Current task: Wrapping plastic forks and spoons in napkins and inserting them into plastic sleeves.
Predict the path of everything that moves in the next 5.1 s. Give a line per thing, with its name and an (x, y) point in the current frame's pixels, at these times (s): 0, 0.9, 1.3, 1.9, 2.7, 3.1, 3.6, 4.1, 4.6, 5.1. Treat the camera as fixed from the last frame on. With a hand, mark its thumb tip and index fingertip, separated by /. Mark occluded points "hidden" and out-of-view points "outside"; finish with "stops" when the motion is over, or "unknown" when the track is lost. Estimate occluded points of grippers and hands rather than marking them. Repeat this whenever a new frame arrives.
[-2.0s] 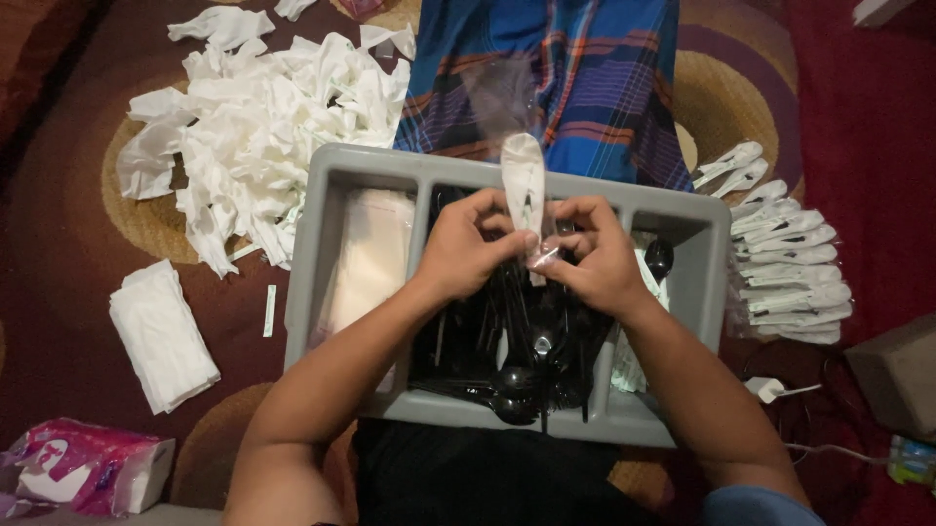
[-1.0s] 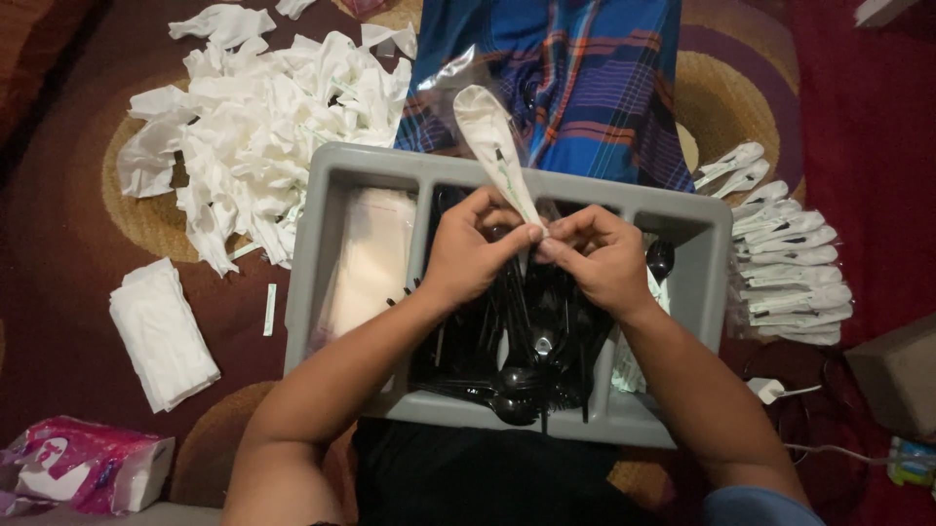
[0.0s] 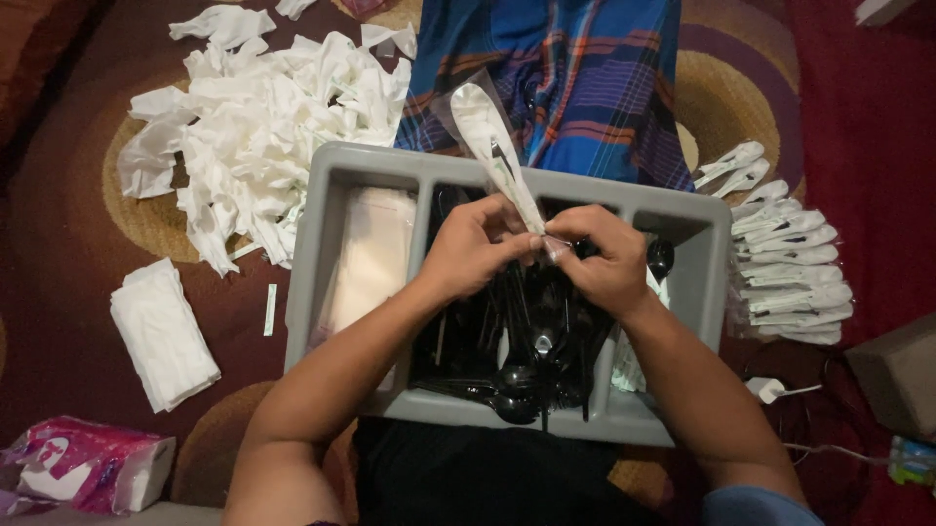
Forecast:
napkin-wrapped cutlery in clear sleeve: (496, 155) (502, 151) (489, 160) (556, 192) (581, 176) (688, 177) (923, 222) (862, 282) (876, 261) hidden
left hand: (541, 242)/(525, 232) (522, 207)/(519, 216) (510, 196)/(501, 201) (541, 257)/(541, 250) (542, 274)/(542, 251) (580, 294)/(577, 271) (605, 309)/(608, 291) (625, 307)/(624, 287) (629, 300)/(631, 282) (610, 217)/(630, 179)
right hand: (543, 235)/(550, 226) (544, 237)/(549, 233) (544, 238)/(544, 228) (557, 238)/(557, 227) (560, 226)/(575, 220) (651, 221)/(672, 223) (876, 235)/(872, 244) (835, 293)/(829, 300) (829, 284)/(852, 276) (916, 306)/outside

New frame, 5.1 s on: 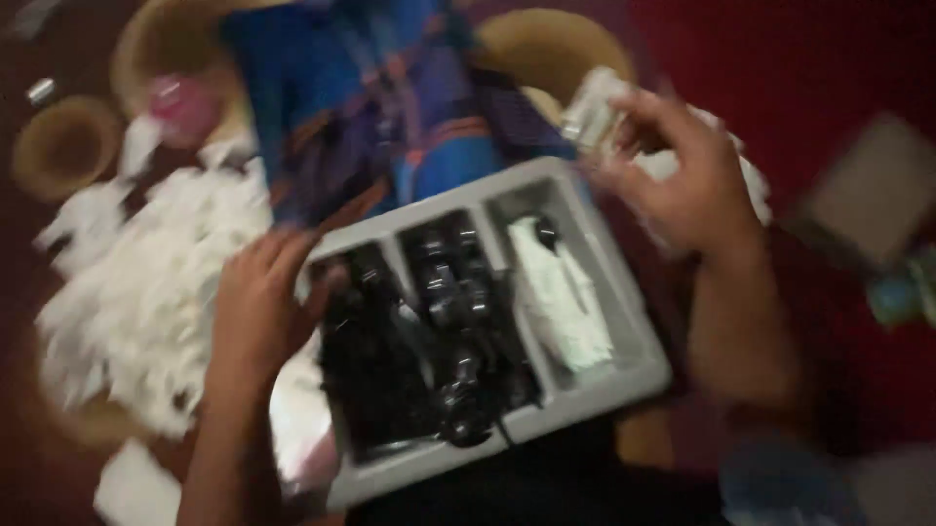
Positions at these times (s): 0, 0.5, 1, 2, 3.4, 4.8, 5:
gray cutlery tray: (461, 329) (462, 347) (387, 343) (365, 357) (324, 404) stops
left hand: (335, 275)/(319, 236) (324, 223)/(310, 232) (185, 295)/(187, 299) (145, 355)/(138, 346) (282, 352)/(288, 329) (57, 367)/(67, 360) outside
right hand: (603, 171)/(612, 104) (497, 227)/(511, 225) (382, 201)/(404, 196) (350, 207)/(366, 193) (349, 321)/(342, 302) (377, 135)/(379, 121) (380, 138)/(381, 124)

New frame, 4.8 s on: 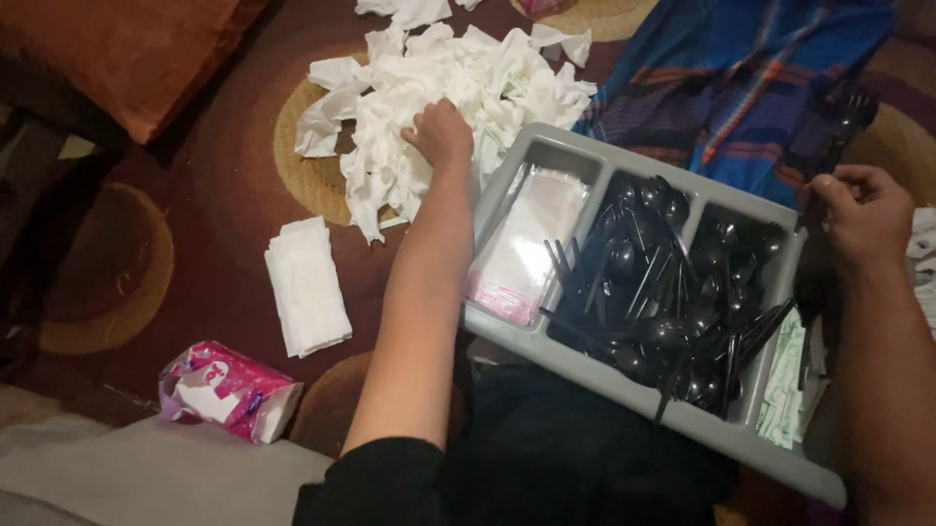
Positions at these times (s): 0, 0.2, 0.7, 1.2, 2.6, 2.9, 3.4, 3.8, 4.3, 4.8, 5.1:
white paper napkin: hidden (464, 62) (726, 199) (739, 197) (806, 188) (756, 209) (714, 209) (701, 239) (690, 224) (683, 223) (682, 221)
black plastic spork: (839, 134) (838, 142) (795, 167) (788, 181) outside (887, 196) (764, 213) (803, 213) (768, 200) (760, 206) (766, 210)
left hand: (449, 116)/(453, 118) (475, 67)/(473, 62) (695, 202)/(710, 192) (696, 241)/(706, 236) (669, 276)/(661, 270) (720, 244)/(724, 183) (719, 235)/(713, 225) (705, 226)/(701, 220) (708, 231)/(701, 238) (675, 214)/(689, 211) (668, 213)/(681, 214)
right hand: (826, 182)/(838, 174) (824, 185)/(835, 177) (751, 212)/(765, 192) (739, 209)/(743, 215) (879, 203)/(870, 204) (766, 226)/(792, 222) (698, 260)/(738, 232) (750, 219)/(751, 212) (713, 235)/(717, 221) (705, 254)/(721, 222) (707, 246)/(721, 234)

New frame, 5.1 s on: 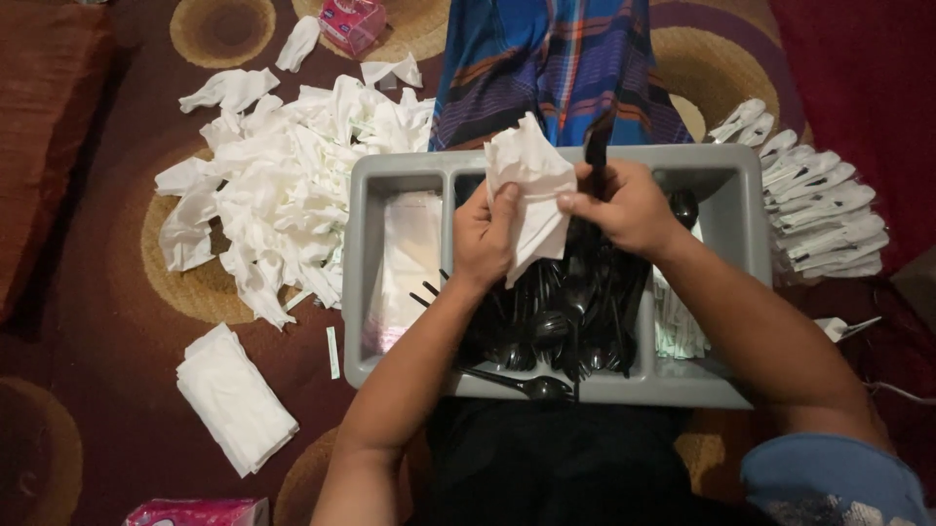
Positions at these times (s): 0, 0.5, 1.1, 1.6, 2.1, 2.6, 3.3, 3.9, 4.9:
white paper napkin: (531, 190) (542, 173) (498, 177) (493, 181) (497, 182) (490, 188) (257, 146) (464, 90) (509, 148)
black plastic spork: (597, 152) (624, 147) (606, 117) (519, 181) (514, 180) (521, 185) (575, 108) (543, 138) (528, 147)
black plastic fork: hidden hidden hidden hidden hidden (497, 177) (306, 164) (312, 140) (312, 140)
left hand: (512, 190)/(526, 185) (548, 216)/(535, 186) (504, 177)/(505, 185) (476, 180)/(484, 163) (481, 181)/(490, 170) (491, 179)/(489, 172) (289, 143)/(277, 169) (470, 123)/(487, 147) (522, 164)/(516, 148)
right hand: (563, 203)/(572, 187) (573, 180)/(582, 167) (616, 153)/(590, 141) (561, 203)/(540, 185) (554, 208)/(552, 180) (562, 214)/(564, 189) (598, 144)/(602, 126) (570, 185)/(573, 158) (543, 205)/(553, 174)

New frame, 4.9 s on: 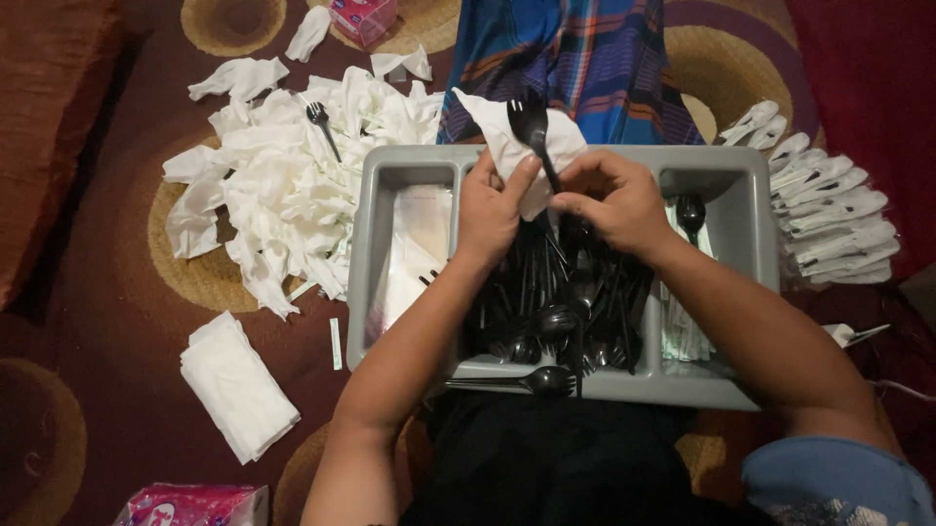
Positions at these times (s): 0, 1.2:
white paper napkin: (521, 146) (534, 166)
black plastic spork: (540, 146) (543, 165)
left hand: (534, 162)/(528, 146) (552, 178)/(536, 158)

